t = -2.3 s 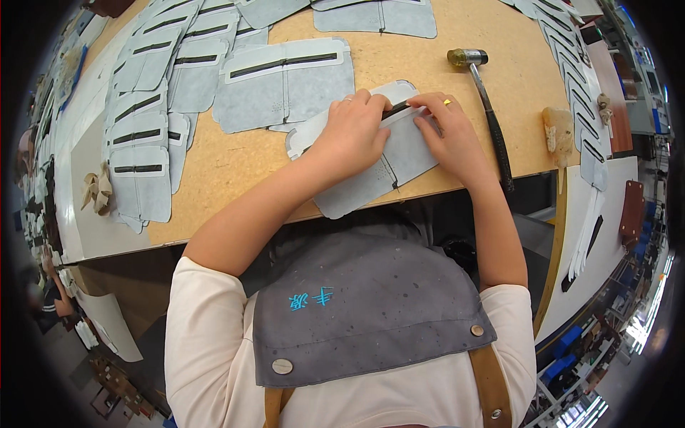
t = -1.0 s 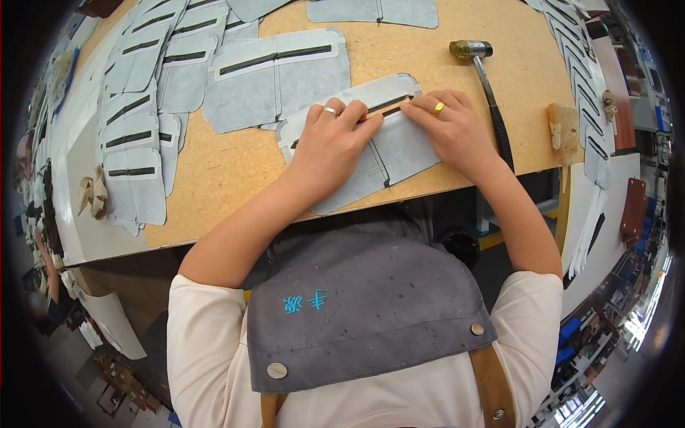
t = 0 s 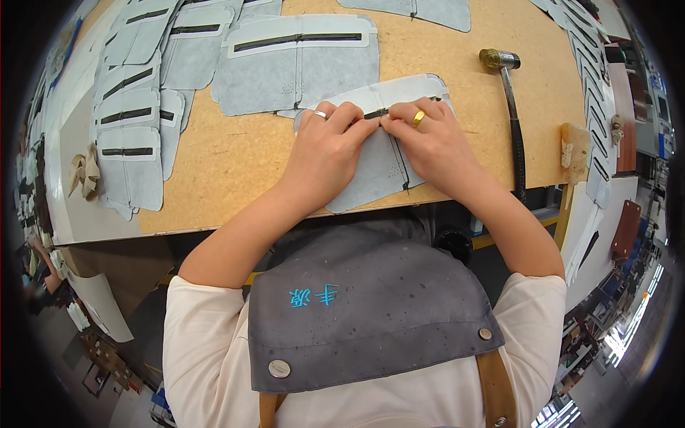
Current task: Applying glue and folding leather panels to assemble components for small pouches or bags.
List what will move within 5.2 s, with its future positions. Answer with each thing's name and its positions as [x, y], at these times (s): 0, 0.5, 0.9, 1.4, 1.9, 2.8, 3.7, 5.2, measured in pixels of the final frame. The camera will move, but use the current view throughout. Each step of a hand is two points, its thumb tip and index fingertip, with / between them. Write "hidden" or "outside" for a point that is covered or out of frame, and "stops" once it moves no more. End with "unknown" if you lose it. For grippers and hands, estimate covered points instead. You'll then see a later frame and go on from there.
grey leather panel with slot: [383, 143] [381, 142] [383, 141] [382, 140] [376, 144] [383, 143] [393, 116] [389, 119]
soft-faced mallet with black handle: [511, 107] [511, 107] [511, 107] [511, 107] [511, 107] [479, 130] [527, 96] [527, 96]
left hand: [358, 137]/[374, 125] [356, 138]/[378, 122] [355, 133]/[367, 117] [318, 151]/[333, 136] [304, 164]/[317, 150] [346, 172]/[358, 162] [416, 172]/[419, 155] [392, 154]/[411, 147]
right hand: [400, 138]/[388, 129] [413, 134]/[399, 117] [391, 138]/[381, 118] [389, 144]/[373, 128] [420, 127]/[405, 107] [472, 145]/[487, 93] [457, 143]/[458, 131] [451, 155]/[443, 139]

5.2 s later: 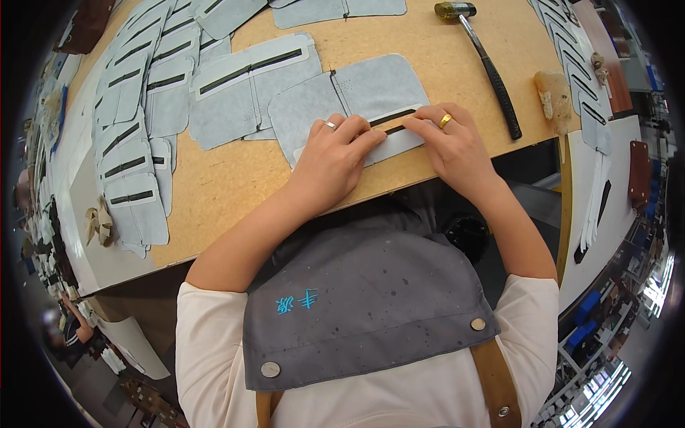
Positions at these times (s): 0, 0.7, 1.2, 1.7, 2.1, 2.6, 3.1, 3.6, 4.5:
soft-faced mallet with black handle: [483, 57] [483, 57] [483, 57] [483, 57] [483, 57] [483, 57] [482, 56] [473, 94] [461, 145]
left hand: [363, 151]/[379, 139] [345, 155]/[356, 141] [339, 164]/[359, 143] [339, 158]/[353, 143] [328, 169]/[335, 152] [309, 178]/[311, 162] [310, 179]/[304, 172] [345, 186]/[350, 170] [350, 173]/[344, 162]
right hand: [422, 137]/[408, 123] [378, 147]/[371, 140] [387, 148]/[377, 139] [405, 145]/[397, 132] [368, 160]/[356, 148] [354, 172]/[328, 160] [476, 61]/[474, 45] [475, 124]/[469, 78] [454, 161]/[455, 124]

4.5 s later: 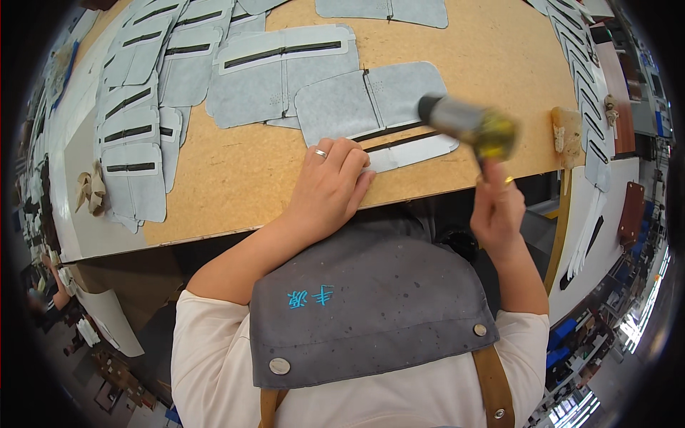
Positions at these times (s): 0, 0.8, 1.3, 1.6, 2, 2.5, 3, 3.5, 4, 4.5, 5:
grey leather panel with slot: [376, 120] [366, 124] [365, 128] [365, 128] [366, 128] [364, 128] [365, 129] [365, 128] [367, 127] [319, 98] [314, 133]
soft-faced mallet with black handle: [484, 166] [480, 93] stops
translucent glue squeeze bottle: [566, 133] [561, 128] [533, 162] [527, 167] [516, 180] [515, 183] [528, 165] [515, 160] [587, 188] [562, 164] [519, 127]
left hand: [365, 175]/[362, 164] [361, 183]/[377, 169] [404, 162]/[405, 148] [403, 157]/[403, 150] [404, 155]/[401, 151] [401, 154]/[400, 150] [402, 154]/[401, 150] [403, 153]/[402, 150] [366, 81]/[366, 58] [279, 102]/[288, 95] [326, 189]/[334, 176]
right hand: [470, 178]/[483, 146] [556, 118]/[562, 119] [547, 182]/[531, 142] [531, 184]/[526, 147] [506, 193]/[525, 159] [498, 202]/[529, 155] [527, 185]/[530, 146] [491, 177]/[527, 148] [605, 215]/[586, 166] [585, 185]/[562, 145] [554, 149]/[517, 110]

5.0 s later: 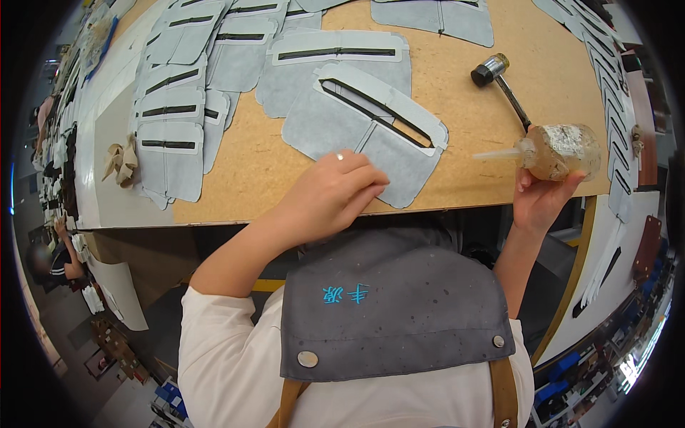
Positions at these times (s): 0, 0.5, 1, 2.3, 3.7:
grey leather panel with slot: [366, 134] [371, 130] [382, 147] stops
translucent glue squeeze bottle: [557, 152] [554, 163] [560, 170] [523, 169] [564, 159]
left hand: [371, 190]/[380, 178] [403, 203]/[428, 176] [446, 205]/[453, 165] [408, 146]/[412, 135] [411, 145]/[414, 139]
right hand: [584, 176]/[554, 136] [578, 186]/[555, 147] [579, 194]/[561, 156] [494, 191]/[533, 158] [569, 179]/[578, 146]

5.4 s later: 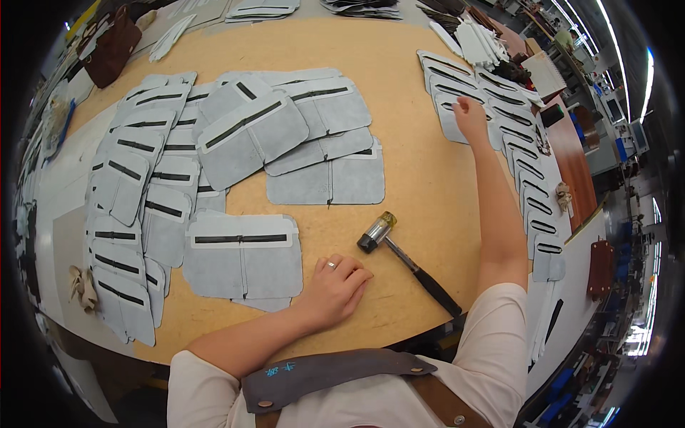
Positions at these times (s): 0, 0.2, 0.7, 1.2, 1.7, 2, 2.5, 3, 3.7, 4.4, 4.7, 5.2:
grey leather panel with slot: [326, 109] [311, 113] [291, 136] [317, 334] [323, 334] [326, 332] [323, 335] [321, 334] [312, 336] [309, 334] stops
left hand: [357, 288]/[364, 280] [361, 284]/[366, 277] [374, 297]/[383, 292] [352, 329]/[362, 314] [353, 313]/[363, 295] [353, 312]/[366, 292] [347, 298]/[358, 278] [275, 295]/[276, 279] [275, 293]/[275, 289] stops
right hand: [451, 107]/[457, 98] [352, 109]/[358, 101] [388, 88]/[391, 83] [392, 308]/[397, 293] [374, 287]/[375, 260] [387, 299]/[387, 285] [384, 310]/[380, 302] [307, 326]/[293, 315] [307, 325]/[286, 310] stops

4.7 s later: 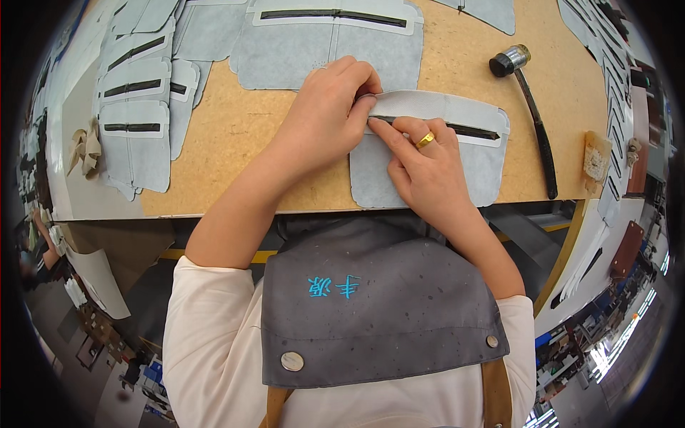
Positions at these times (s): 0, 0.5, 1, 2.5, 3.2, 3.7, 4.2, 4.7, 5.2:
grey leather panel with slot: [429, 151] [428, 149] [426, 148] [428, 138] [432, 139] [424, 139] [422, 143] stops
left hand: [368, 99]/[369, 91] [367, 98]/[368, 90] [381, 104]/[385, 91] [428, 163]/[450, 147] [434, 162]/[454, 151] [433, 163]/[450, 150] [431, 144]/[451, 123] [455, 129]/[457, 123] [434, 131]/[461, 126]
right hand: [396, 157]/[376, 124] [398, 158]/[373, 127] [459, 118]/[456, 90] [414, 92]/[412, 86] [427, 68]/[423, 80] [402, 57]/[397, 73] [493, 102]/[497, 92] [485, 136]/[482, 120] [485, 142]/[481, 132]

